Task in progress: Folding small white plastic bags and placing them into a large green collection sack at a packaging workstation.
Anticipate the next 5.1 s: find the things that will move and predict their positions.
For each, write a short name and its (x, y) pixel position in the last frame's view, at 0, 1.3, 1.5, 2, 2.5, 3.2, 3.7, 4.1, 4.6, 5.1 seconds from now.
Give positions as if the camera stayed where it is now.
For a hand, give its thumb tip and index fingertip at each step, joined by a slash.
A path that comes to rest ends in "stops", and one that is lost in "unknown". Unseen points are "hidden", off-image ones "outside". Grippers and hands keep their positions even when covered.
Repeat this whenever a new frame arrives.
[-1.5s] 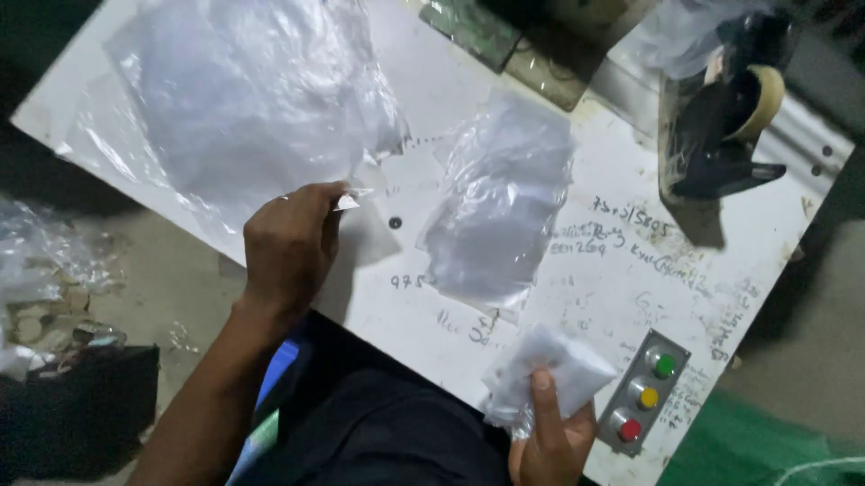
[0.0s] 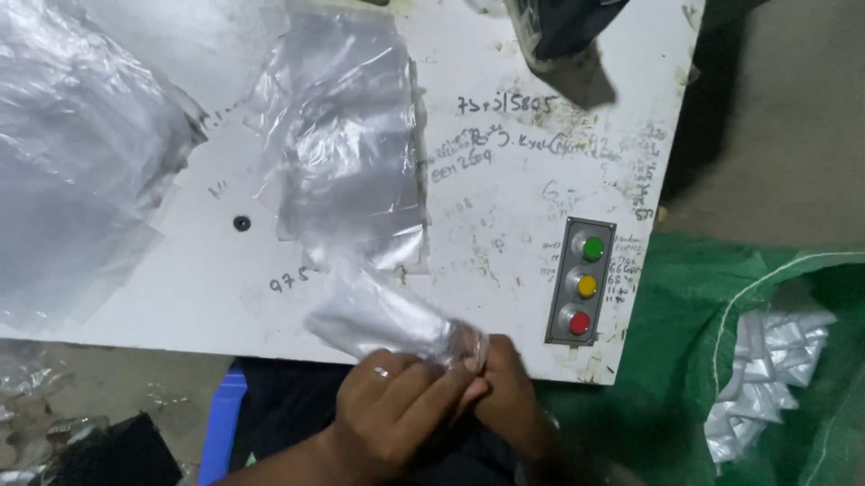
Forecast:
bundle of small white plastic bags: (453, 354) (429, 327) (432, 336) (427, 388) (411, 409) (362, 321) (367, 316) (431, 353) (534, 224) (536, 226)
bundle of small white plastic bags: (351, 142) (351, 142) (351, 142) (351, 142) (351, 142) (351, 142) (351, 142) (351, 142) (351, 142) (369, 110)
left hand: (486, 380)/(472, 363) (379, 305)/(391, 301) (402, 326)/(407, 328) (385, 334)/(395, 334) (403, 374)/(399, 371) (369, 391)/(363, 392) (391, 365)/(389, 375) (385, 357)/(368, 357) (276, 214)/(273, 217) (357, 155)/(318, 141)
right hand: (446, 357)/(427, 364) (427, 382)/(446, 358) (429, 372)/(454, 328) (441, 341)/(445, 331) (428, 367)/(427, 343) (612, 29)/(606, 69) (407, 342)/(422, 362) (431, 367)/(432, 335) (460, 291)/(493, 238) (381, 295)/(439, 204)

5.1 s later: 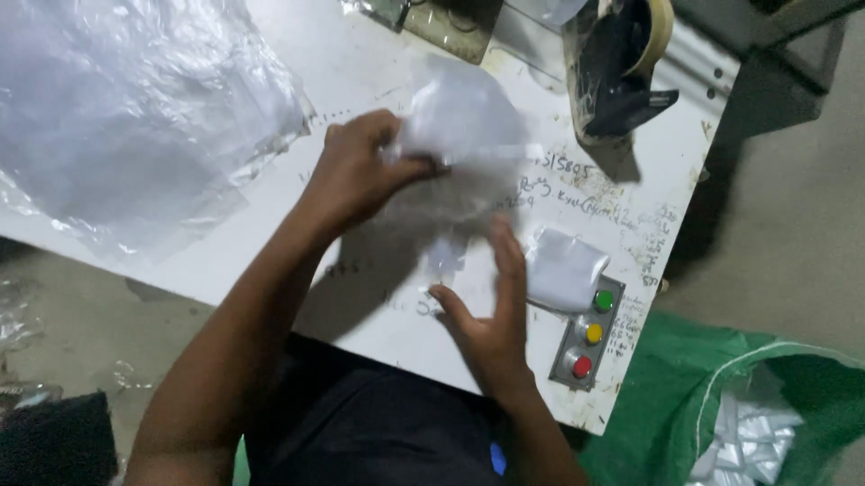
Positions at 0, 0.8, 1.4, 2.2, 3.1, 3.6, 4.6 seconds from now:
bundle of small white plastic bags: (459, 142) (397, 356) (488, 321) (469, 325) (463, 286) (451, 220) (447, 290)
clear plastic wrapper bag: hidden hidden hidden (300, 235) (403, 220) hidden hidden
left hand: (442, 174)/(411, 156) (407, 358)/(369, 311) (269, 247)/(265, 253) (326, 247)/(318, 245) (465, 279)/(454, 270) (463, 244)/(458, 221) (433, 263)/(439, 270)
right hand: (430, 292)/(498, 227) (420, 406)/(423, 390) (463, 339)/(490, 308) (451, 348)/(473, 324) (461, 293)/(469, 237) (490, 246)/(478, 241) (437, 310)/(492, 240)

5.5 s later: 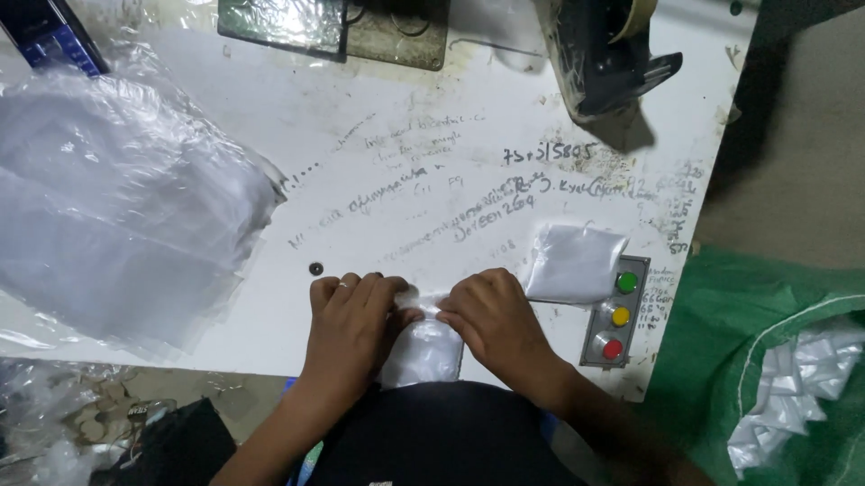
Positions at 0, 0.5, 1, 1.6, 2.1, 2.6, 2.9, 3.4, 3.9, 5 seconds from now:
bundle of small white plastic bags: (574, 263) (574, 263) (574, 263) (574, 263) (574, 263) (569, 286) (841, 360) hidden hidden hidden
bundle of small white plastic bags: (426, 340) (424, 330) (410, 287) (453, 282) (466, 308) (551, 268) (832, 340) hidden hidden hidden
left hand: (417, 308)/(402, 292) (400, 339)/(390, 338) (413, 327)/(409, 334) (472, 323)/(465, 322) (428, 303)/(413, 272) (442, 300)/(435, 286) (446, 312)/(443, 295) (442, 211)/(439, 204) (417, 136)/(413, 133) (373, 129)/(304, 64)
right hand: (438, 316)/(443, 308) (531, 220)/(542, 203) (662, 96)/(677, 135) (481, 292)/(487, 310) (478, 310)/(481, 301) (559, 281)/(572, 251) (817, 346)/outside (673, 284)/(701, 272) (527, 12)/(526, 19) (415, 261)/(422, 246)

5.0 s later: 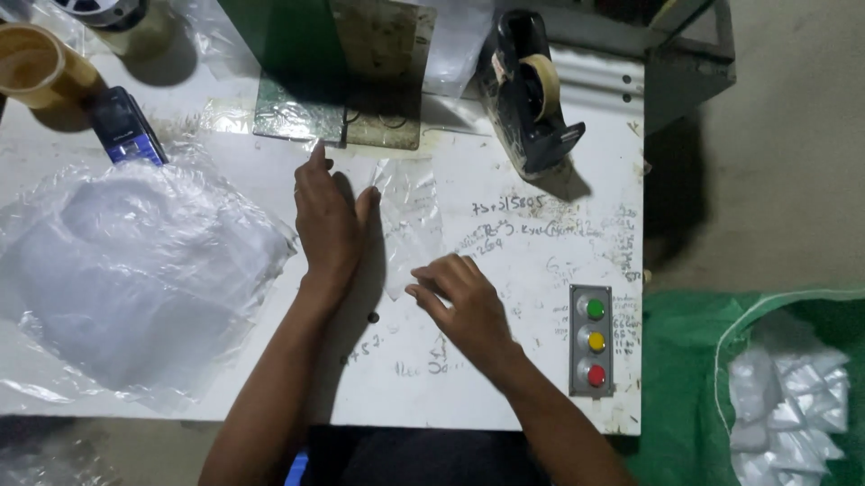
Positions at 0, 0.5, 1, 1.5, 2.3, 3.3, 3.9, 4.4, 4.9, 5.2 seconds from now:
bundle of small white plastic bags: hidden hidden hidden hidden hidden (486, 73) (581, 243) (456, 484) (428, 461) (469, 402)
bundle of small white plastic bags: hidden hidden hidden hidden hidden outside (405, 245) (400, 260) stops
single clear plastic bag: (409, 223) (410, 233) (407, 237) (405, 238) (318, 370) stops
left hand: (371, 192)/(320, 146) (368, 183)/(325, 147) (362, 168)/(334, 151) (349, 164)/(338, 152) (266, 133)/(279, 129) outside (373, 218)/(327, 184) (422, 481)/(428, 481) outside/(415, 429) (444, 413)/(416, 380)
right hand: (409, 288)/(414, 276) (421, 290)/(419, 280) (429, 281)/(424, 279) (432, 279)/(425, 277) (484, 226)/(483, 210) (493, 116)/(519, 105) (568, 255)/(589, 228) (507, 465)/(497, 465) (466, 462)/(443, 463) (501, 419)/(503, 412)

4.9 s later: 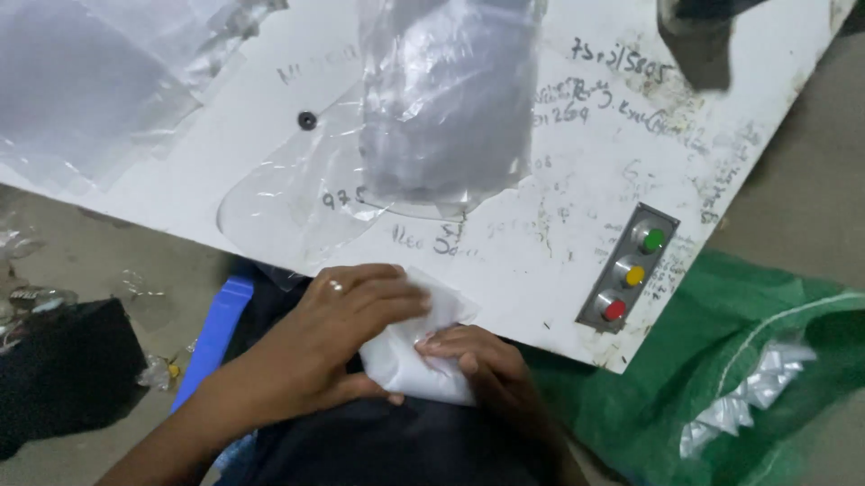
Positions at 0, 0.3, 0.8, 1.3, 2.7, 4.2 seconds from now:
bundle of small white plastic bags: (419, 344) (486, 294) (509, 296) (545, 254) (440, 255) (553, 247)
left hand: (404, 385)/(416, 306) (459, 300)/(439, 251) (476, 308)/(498, 268) (129, 80)/(68, 70) (434, 224)/(430, 241) (527, 272)/(551, 234)
right hand: (466, 360)/(431, 347) (512, 321)/(512, 312) (495, 308)/(514, 260) (519, 270)/(549, 235) (457, 304)/(445, 251) (543, 267)/(560, 256)

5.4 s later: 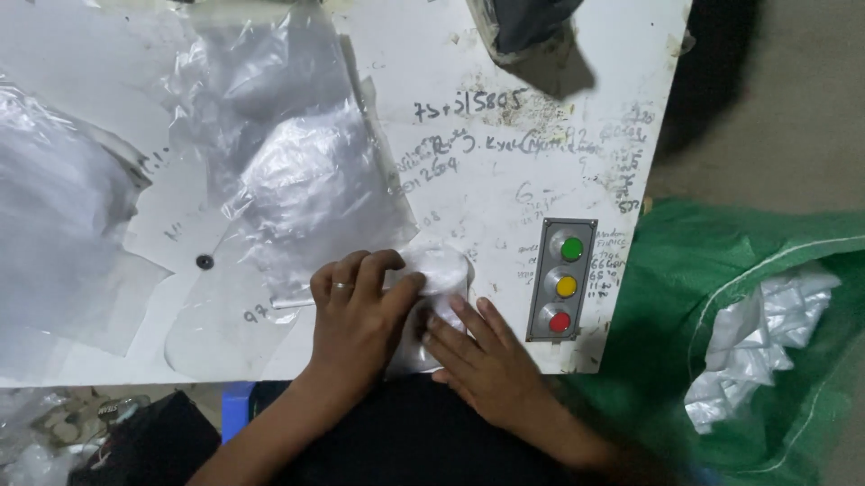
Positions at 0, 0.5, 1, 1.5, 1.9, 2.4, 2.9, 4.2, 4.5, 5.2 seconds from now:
bundle of small white plastic bags: (430, 300) (441, 332) (451, 343) (445, 277) (441, 265) (453, 278) hidden hidden hidden hidden
bundle of small white plastic bags: (297, 162) (297, 162) (297, 162) (297, 162) (297, 162) (297, 162) (297, 162) (312, 166) (337, 173) (401, 373)
single clear plastic bag: (216, 328) (216, 328) (216, 328) (216, 328) (216, 328) (216, 328) (216, 328) (474, 293) (549, 267) hidden
left hand: (411, 293)/(416, 282) (429, 304)/(426, 298) (439, 315)/(427, 312) (469, 338)/(464, 340) (465, 328)/(462, 332) (486, 330)/(476, 338) (357, 347)/(348, 338) (259, 133)/(163, 112) (295, 250)/(254, 218) (351, 431)/(350, 407)
right hand: (433, 373)/(430, 337) (460, 322)/(460, 298) (458, 314)/(469, 301) outside (572, 64)/(585, 101) (493, 298)/(505, 311) (614, 334)/(629, 323) (482, 309)/(486, 307) (558, 302)/(566, 292) (420, 406)/(410, 366)

